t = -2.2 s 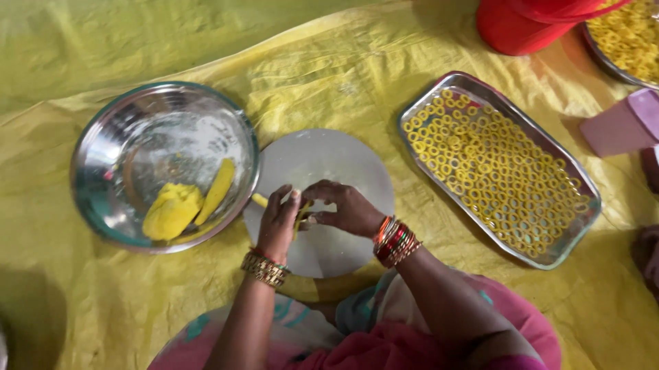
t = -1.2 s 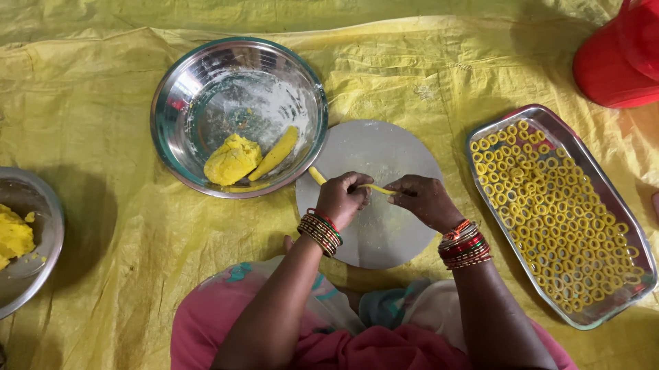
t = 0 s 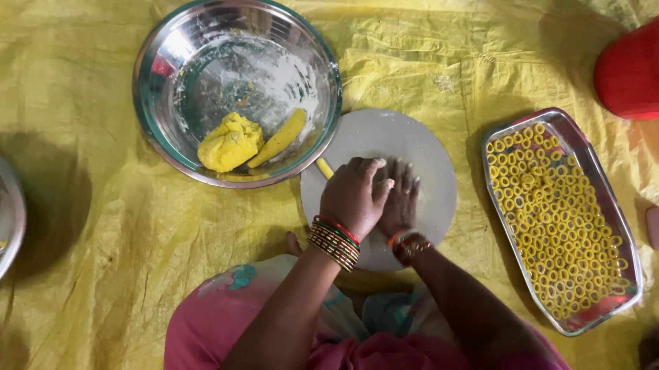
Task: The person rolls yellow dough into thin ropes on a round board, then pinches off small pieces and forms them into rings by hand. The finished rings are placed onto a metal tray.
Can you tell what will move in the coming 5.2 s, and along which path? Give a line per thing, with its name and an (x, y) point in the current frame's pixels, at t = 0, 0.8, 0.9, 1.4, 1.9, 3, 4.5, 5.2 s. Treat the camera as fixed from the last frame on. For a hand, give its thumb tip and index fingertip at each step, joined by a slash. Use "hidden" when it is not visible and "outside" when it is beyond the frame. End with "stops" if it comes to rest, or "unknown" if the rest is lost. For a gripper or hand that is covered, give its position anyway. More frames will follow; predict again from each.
left hand: (390, 182)/(381, 162) (397, 183)/(389, 163) (400, 184)/(391, 164) (401, 186)/(391, 166) (404, 189)/(394, 169) stops
right hand: (371, 189)/(387, 159) (388, 177)/(406, 150) (373, 196)/(384, 166) (381, 197)/(390, 165) (387, 187)/(400, 154) (415, 185)/(414, 165) (423, 165)/(445, 134) (389, 174)/(393, 144)

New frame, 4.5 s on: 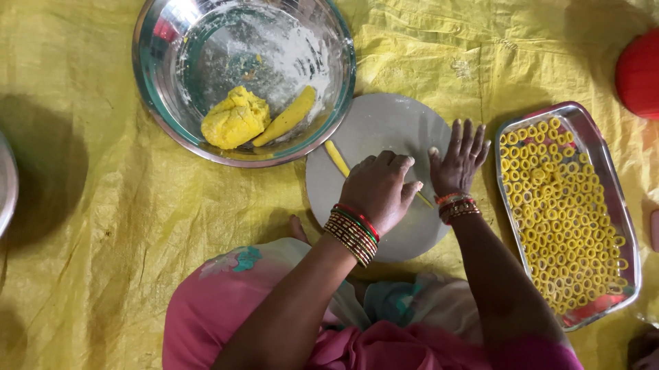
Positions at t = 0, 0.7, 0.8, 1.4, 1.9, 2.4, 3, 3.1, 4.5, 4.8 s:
thin yellow dough rope: (424, 199) (419, 198) (418, 198) (419, 194) (421, 190) (446, 211) (460, 221) (466, 222) (446, 210) (397, 194)
small yellow dough ring: hidden hidden hidden hidden hidden hidden hidden hidden (483, 232) (474, 212)
left hand: (417, 184)/(408, 162) (417, 182)/(407, 160) (417, 183)/(407, 159) (418, 181)/(409, 158) (415, 185)/(403, 175) (420, 217)/(422, 180) (455, 230)/(449, 211) (452, 230)/(449, 210) (439, 216)/(441, 207) (393, 199)/(397, 194)
right hand: (429, 150)/(455, 119) (392, 158)/(400, 126) (398, 150)/(414, 118) (403, 152)/(420, 123) (425, 198)/(431, 192) (456, 204)/(444, 202) (472, 242)/(463, 236) (485, 244)/(474, 237) (501, 243)/(480, 235) (473, 219)/(471, 215)

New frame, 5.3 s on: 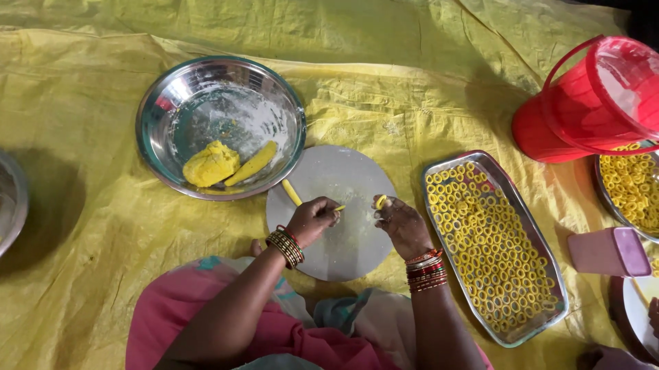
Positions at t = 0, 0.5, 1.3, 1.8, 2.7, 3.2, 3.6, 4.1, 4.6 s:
thin yellow dough rope: (339, 209) (339, 207) (342, 206) (341, 208) (337, 206) (342, 215) (382, 226) (385, 224) (368, 223)
left hand: (336, 214)/(339, 212) (337, 214)/(338, 212) (339, 213)/(340, 211) (339, 213)/(339, 210) (336, 211)/(337, 209) (338, 221)/(337, 209) (335, 198)/(329, 180) (338, 189)/(333, 177) (334, 186)/(330, 175)
right hand: (389, 203)/(380, 201) (395, 201)/(386, 199) (398, 198)/(390, 196) (401, 194)/(390, 194) (465, 216)/(474, 209) (343, 223)/(341, 210) (391, 223)/(389, 218) (388, 227)/(390, 222) (369, 226)/(368, 222)

